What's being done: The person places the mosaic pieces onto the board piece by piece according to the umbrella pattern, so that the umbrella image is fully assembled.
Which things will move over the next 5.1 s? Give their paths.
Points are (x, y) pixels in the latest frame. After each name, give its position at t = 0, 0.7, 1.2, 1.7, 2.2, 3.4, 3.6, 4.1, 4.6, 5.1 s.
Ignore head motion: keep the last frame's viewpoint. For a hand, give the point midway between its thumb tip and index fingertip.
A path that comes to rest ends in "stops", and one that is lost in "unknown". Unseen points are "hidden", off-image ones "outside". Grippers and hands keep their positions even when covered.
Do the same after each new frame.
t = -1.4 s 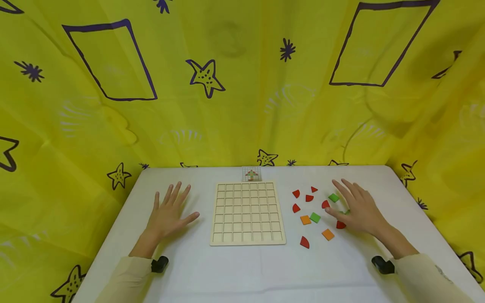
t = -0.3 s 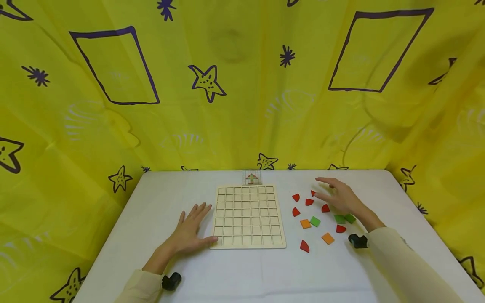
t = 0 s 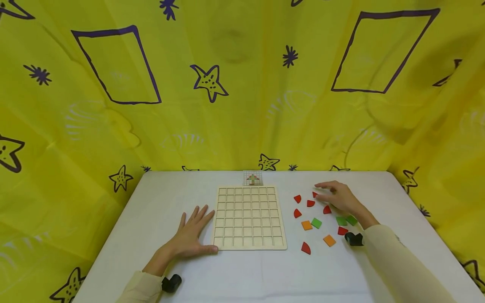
red triangle piece: (314, 194) (315, 194) (315, 195) (317, 194) (318, 190) (275, 186) (269, 185) (255, 188) (250, 192) (248, 196)
right hand: (320, 192) (318, 195) (318, 195) (320, 195) (321, 190) (279, 187) (273, 186) (258, 189) (253, 192) (250, 196)

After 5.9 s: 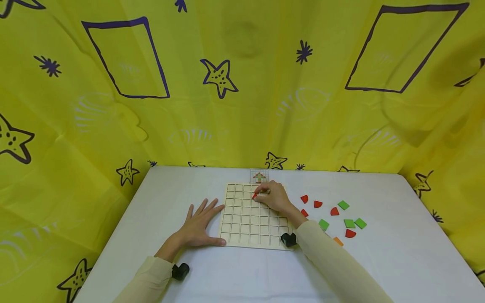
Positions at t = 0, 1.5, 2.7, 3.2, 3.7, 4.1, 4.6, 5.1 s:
right hand: (257, 196) (270, 195) (314, 191) (331, 192) (342, 195) (345, 199) (341, 209) (341, 213)

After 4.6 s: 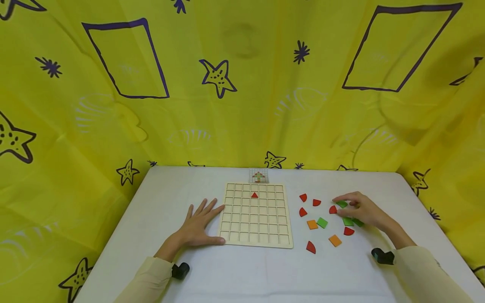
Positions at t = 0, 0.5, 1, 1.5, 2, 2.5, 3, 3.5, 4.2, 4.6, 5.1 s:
red quarter-circle piece: (333, 210) (333, 208) (333, 208) (334, 207) (329, 209) (329, 208) (330, 207) (325, 199) (292, 197) (275, 197) (265, 199)
right hand: (339, 207) (339, 211) (336, 210) (336, 210) (337, 209) (333, 210) (334, 210) (330, 202) (296, 198) (278, 199) (268, 201)

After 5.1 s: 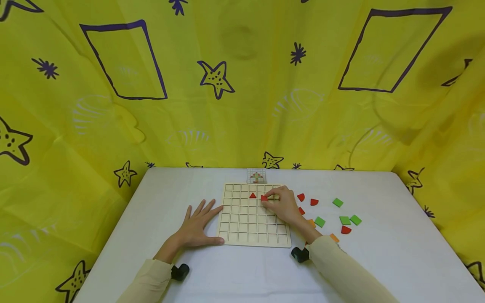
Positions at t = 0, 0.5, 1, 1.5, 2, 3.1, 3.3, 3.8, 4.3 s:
right hand: (266, 201) (264, 203) (263, 203) (263, 203) (263, 203) (275, 199) (286, 196) (303, 195) (304, 198)

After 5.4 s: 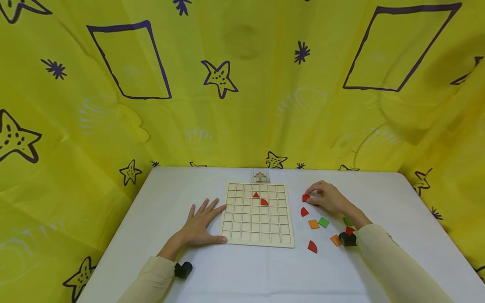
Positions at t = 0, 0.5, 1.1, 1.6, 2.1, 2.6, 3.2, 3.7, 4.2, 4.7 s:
red quarter-circle piece: (305, 198) (302, 199) (289, 206) (288, 212) (278, 211) (273, 212) stops
right hand: (309, 199) (306, 201) (293, 208) (291, 214) (281, 212) (276, 213) (277, 216) (277, 213) stops

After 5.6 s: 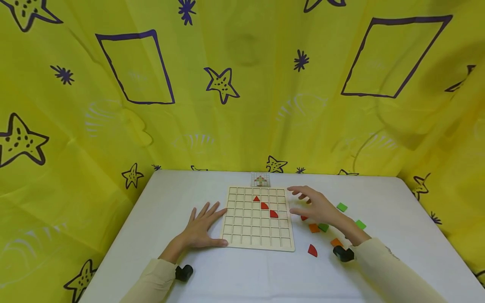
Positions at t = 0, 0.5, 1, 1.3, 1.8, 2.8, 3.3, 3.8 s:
green square piece: (342, 207) (342, 207) (342, 207) (342, 207) (342, 207) (343, 207) (338, 198) (320, 192)
right hand: (293, 200) (321, 196) (343, 199) (346, 206) (347, 210) (349, 209) (344, 200) (326, 194)

